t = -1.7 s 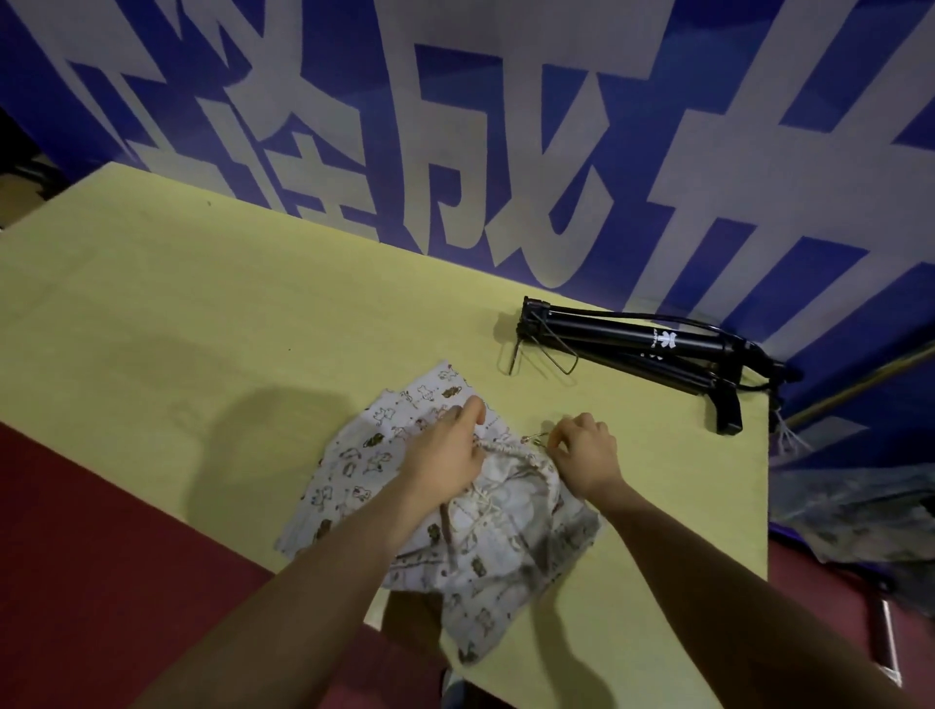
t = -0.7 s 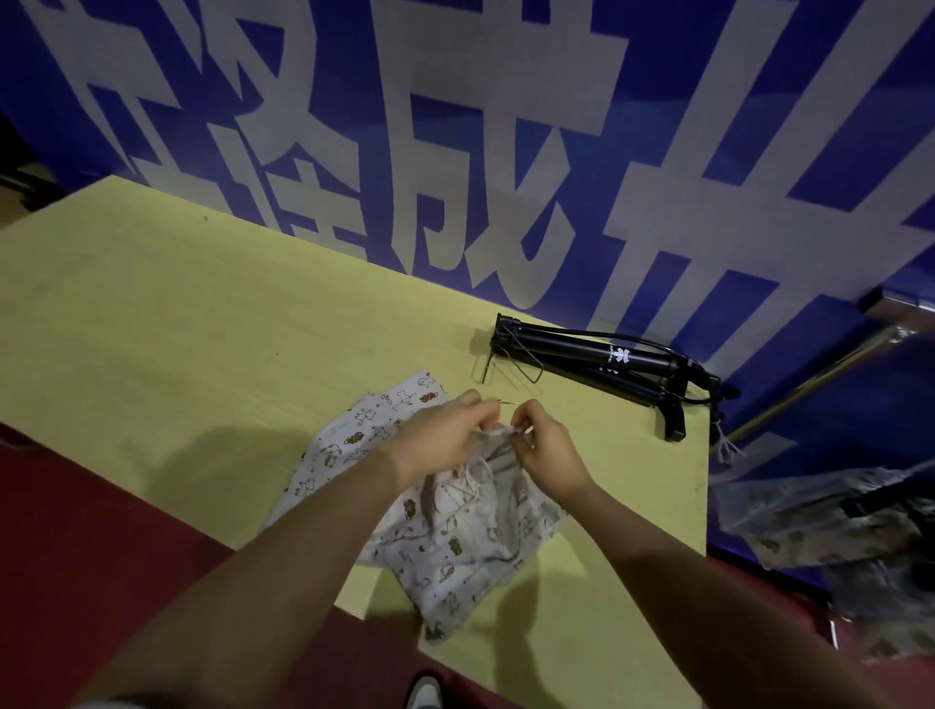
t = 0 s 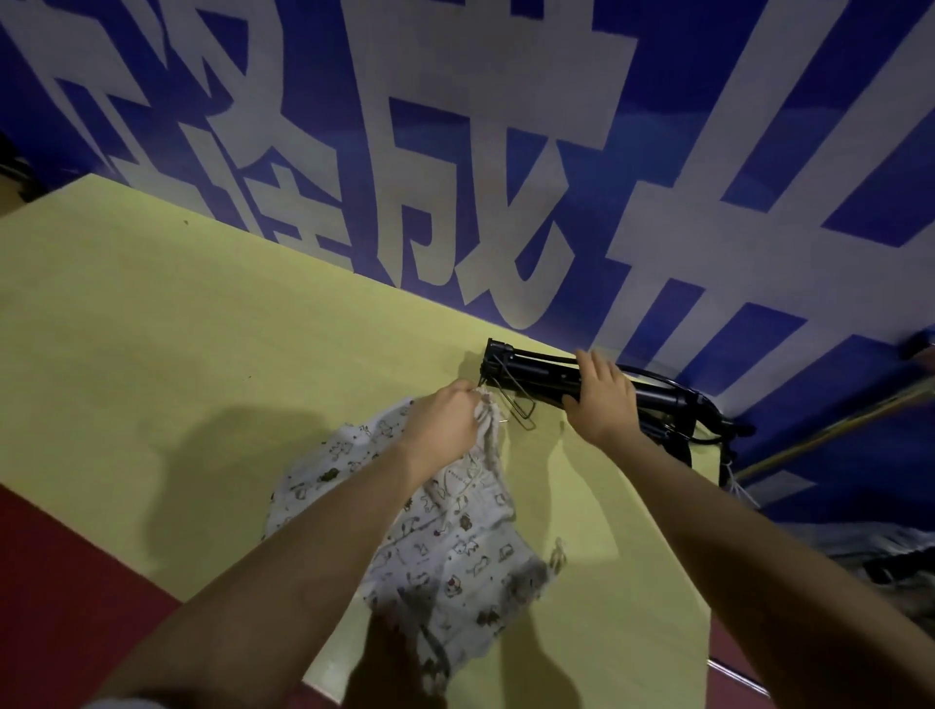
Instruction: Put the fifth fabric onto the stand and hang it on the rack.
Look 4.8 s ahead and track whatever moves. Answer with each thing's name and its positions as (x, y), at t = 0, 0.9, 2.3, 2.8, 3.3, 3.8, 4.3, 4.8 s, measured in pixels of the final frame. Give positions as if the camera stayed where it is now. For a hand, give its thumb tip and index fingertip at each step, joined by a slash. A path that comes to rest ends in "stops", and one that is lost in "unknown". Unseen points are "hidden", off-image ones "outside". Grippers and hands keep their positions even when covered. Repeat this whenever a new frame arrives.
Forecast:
white patterned drawstring bag: (424, 475) (429, 473) (392, 499) (394, 502) (388, 505) (390, 498) (365, 510) (358, 525)
black hand air pump: (606, 387) (607, 399) (525, 388) (461, 309) (463, 312) (479, 354) (413, 394) (403, 413)
left hand: (460, 411)/(475, 389) (457, 444)/(465, 373) (457, 421)/(435, 392) (429, 397)/(395, 384) (422, 394)/(395, 369) (396, 364)/(403, 309) (368, 373)/(385, 266) (371, 379)/(404, 291)
right hand: (565, 393)/(580, 346) (565, 400)/(582, 366) (497, 439)/(485, 407) (480, 463)/(485, 478) (409, 371)/(424, 344) (435, 386)/(461, 378) (409, 428)/(432, 409) (406, 446)/(431, 444)

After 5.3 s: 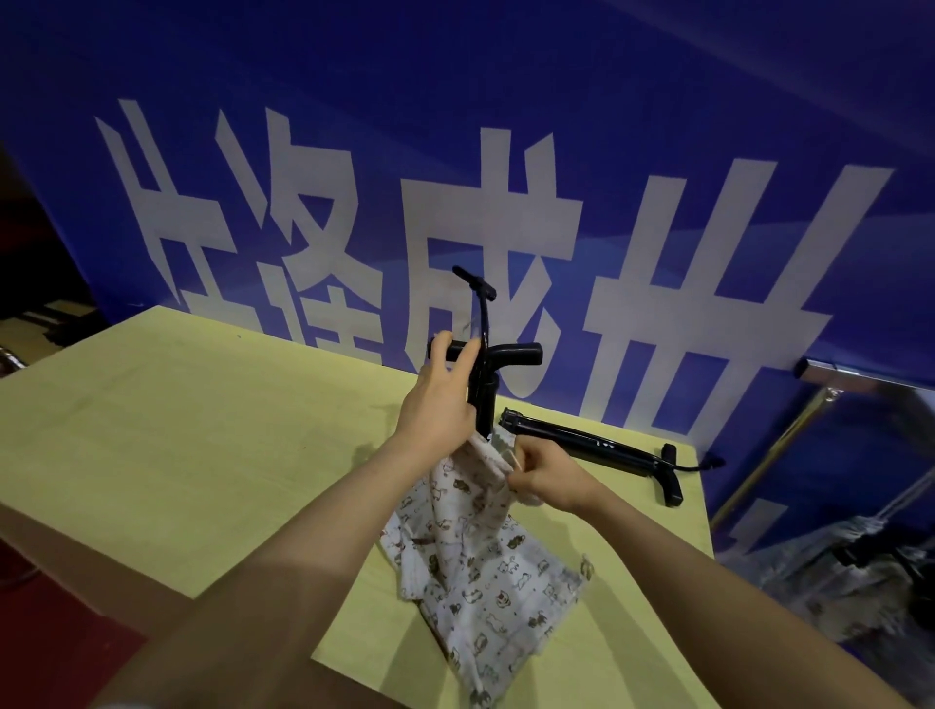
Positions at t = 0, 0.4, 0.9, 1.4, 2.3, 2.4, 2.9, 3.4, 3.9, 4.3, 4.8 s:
white patterned drawstring bag: (450, 504) (459, 501) (481, 480) (485, 465) (562, 462) (555, 456) (533, 468) (549, 458) (747, 552) outside outside
black hand air pump: (484, 402) (492, 394) (504, 372) (504, 338) (438, 363) (440, 362) (423, 354) (460, 346) (639, 398) (788, 582) outside
left hand: (464, 399)/(477, 338) (503, 389)/(480, 344) (516, 379)/(497, 339) (508, 340)/(491, 315) (538, 333)/(540, 316) (545, 323)/(545, 324) (520, 352)/(507, 368) (555, 341)/(538, 361) (821, 393)/(762, 428) outside outside
right hand: (509, 483)/(522, 471) (503, 477)/(529, 482) (569, 384)/(545, 380) (571, 253)/(555, 276) (533, 225)/(514, 237) (537, 224)/(519, 235) (587, 217)/(562, 222) (659, 184)/(628, 192) outside outside outside

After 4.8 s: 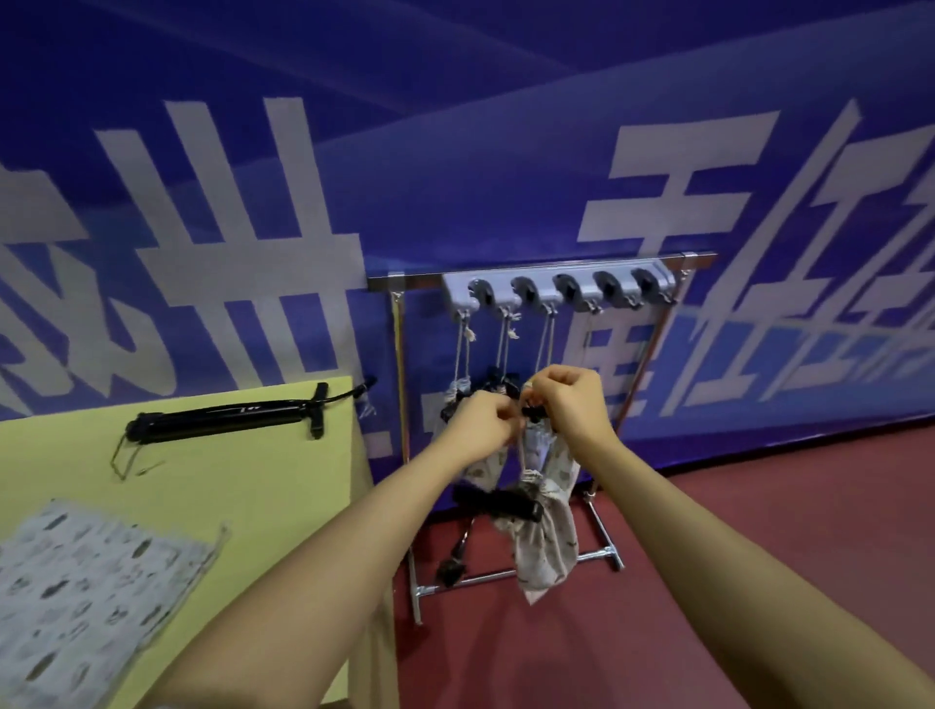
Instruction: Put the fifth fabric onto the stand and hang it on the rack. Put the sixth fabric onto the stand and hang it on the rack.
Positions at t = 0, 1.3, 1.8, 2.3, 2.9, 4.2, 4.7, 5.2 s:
white patterned drawstring bag: (544, 526) (610, 401) (614, 407) (600, 407) (600, 407) hidden hidden hidden
white patterned drawstring bag: (88, 599) (88, 599) (88, 599) (88, 599) (88, 599) (55, 604) (96, 587) (99, 574)
black hand air pump: (500, 503) (628, 401) (625, 407) (633, 416) (633, 416) hidden hidden hidden
left hand: (519, 424)/(519, 435) (618, 318)/(632, 325) (620, 328)/(632, 335) (566, 341)/(568, 348) (341, 403)/(347, 407) (129, 542)/(130, 524) (76, 528)/(110, 497) (31, 533)/(67, 487)
right hand: (538, 388)/(535, 400) (640, 309)/(633, 316) (642, 318)/(634, 321) (597, 341)/(594, 346) (383, 393)/(374, 397) (167, 508)/(163, 517) (126, 485)/(122, 490) (147, 455)/(145, 455)

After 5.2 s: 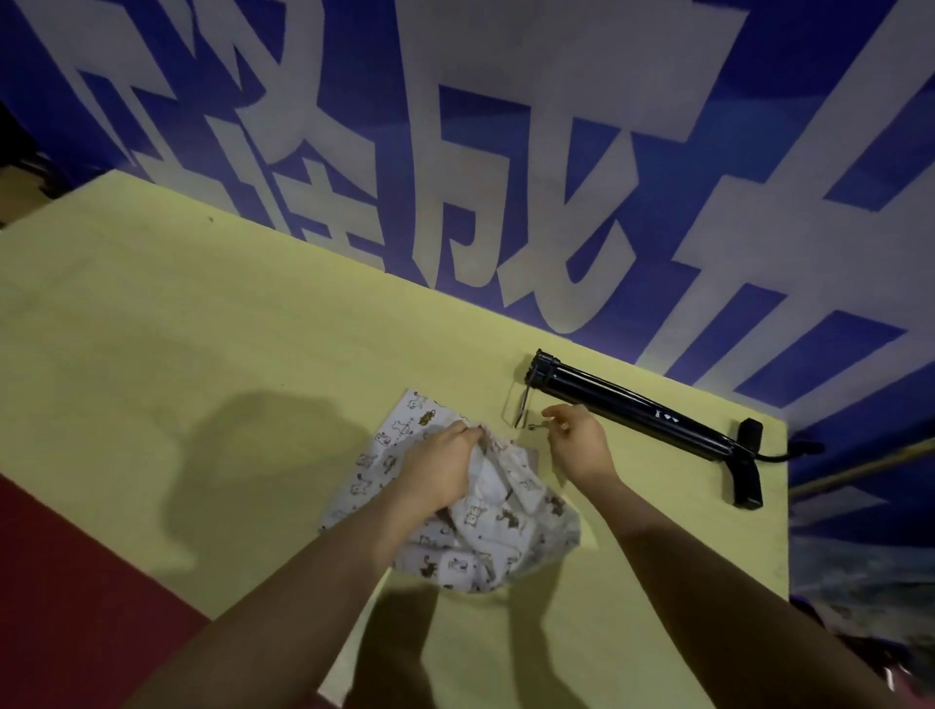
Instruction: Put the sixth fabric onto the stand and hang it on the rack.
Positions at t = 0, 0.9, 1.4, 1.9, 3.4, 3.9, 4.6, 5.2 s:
white patterned drawstring bag: (460, 504) (456, 495) (470, 483) (458, 490) (456, 454) (472, 451) (482, 453) (507, 458)
black hand air pump: (643, 414) (643, 414) (639, 412) (637, 439) (666, 470) (646, 401) (574, 283) (582, 311)
small metal inflation needle: (538, 425) (517, 473) hidden hidden hidden hidden hidden hidden
left hand: (451, 464)/(481, 421) (496, 479)/(518, 394) (500, 420)/(519, 368) (499, 410)/(524, 370) (505, 476)/(525, 371) (566, 454)/(548, 415) (535, 427)/(507, 387) (530, 430)/(518, 388)
right hand: (554, 422)/(544, 414) (530, 466)/(523, 467) (579, 402)/(584, 370) (611, 427)/(618, 402) (625, 496)/(597, 457) (608, 447)/(598, 426) (555, 409)/(556, 422) (570, 386)/(576, 338)

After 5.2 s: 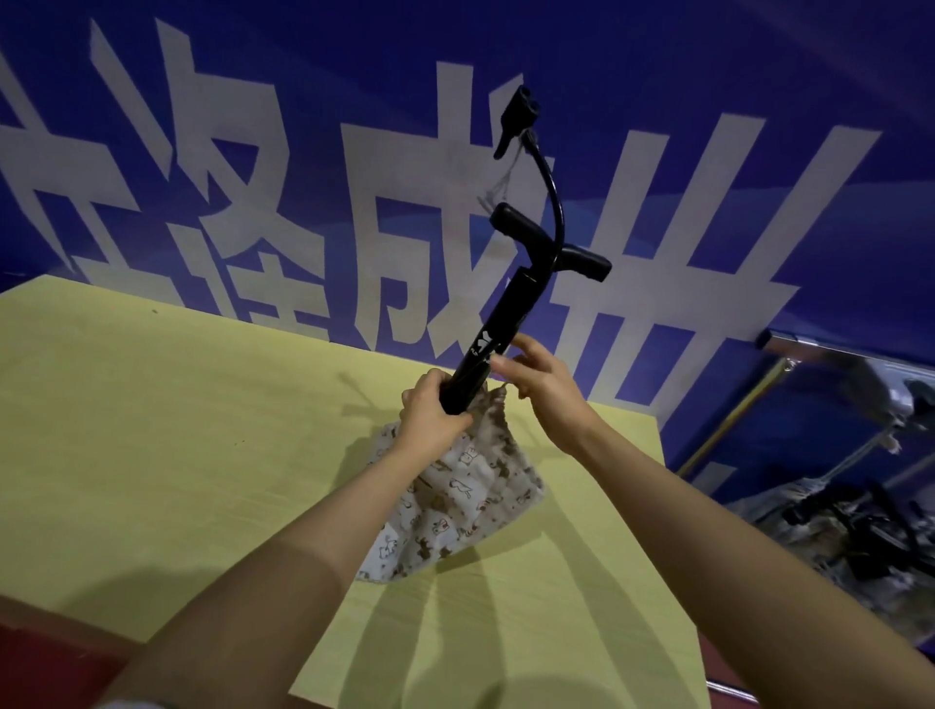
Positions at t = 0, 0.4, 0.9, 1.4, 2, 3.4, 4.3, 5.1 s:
white patterned drawstring bag: (453, 494) (450, 498) (437, 505) (441, 501) (459, 441) (544, 408) outside outside
black hand air pump: (494, 336) (487, 389) (460, 391) (471, 375) (445, 354) (469, 295) outside outside
left hand: (469, 416)/(457, 387) (459, 453)/(461, 383) (440, 379)/(426, 329) (501, 372)/(519, 316) (456, 329)/(466, 295) (536, 318)/(519, 326) outside/(898, 576) outside
right hand: (491, 364)/(491, 338) (477, 395)/(487, 384) (437, 405)/(456, 397) (461, 418)/(466, 400) (503, 292)/(497, 327) (653, 131)/(621, 194) outside outside

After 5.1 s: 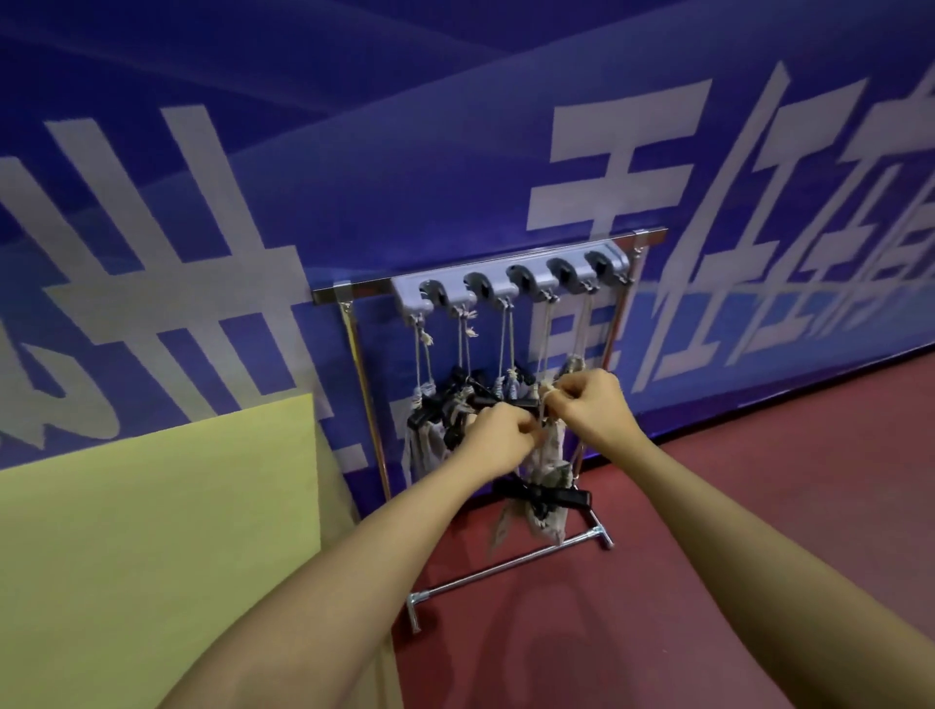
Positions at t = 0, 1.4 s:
white patterned drawstring bag: (538, 490) (645, 359)
black hand air pump: (541, 494) (640, 333)
left hand: (542, 431)/(532, 449) (613, 281)/(623, 290)
right hand: (552, 392)/(577, 411) (634, 266)/(630, 274)

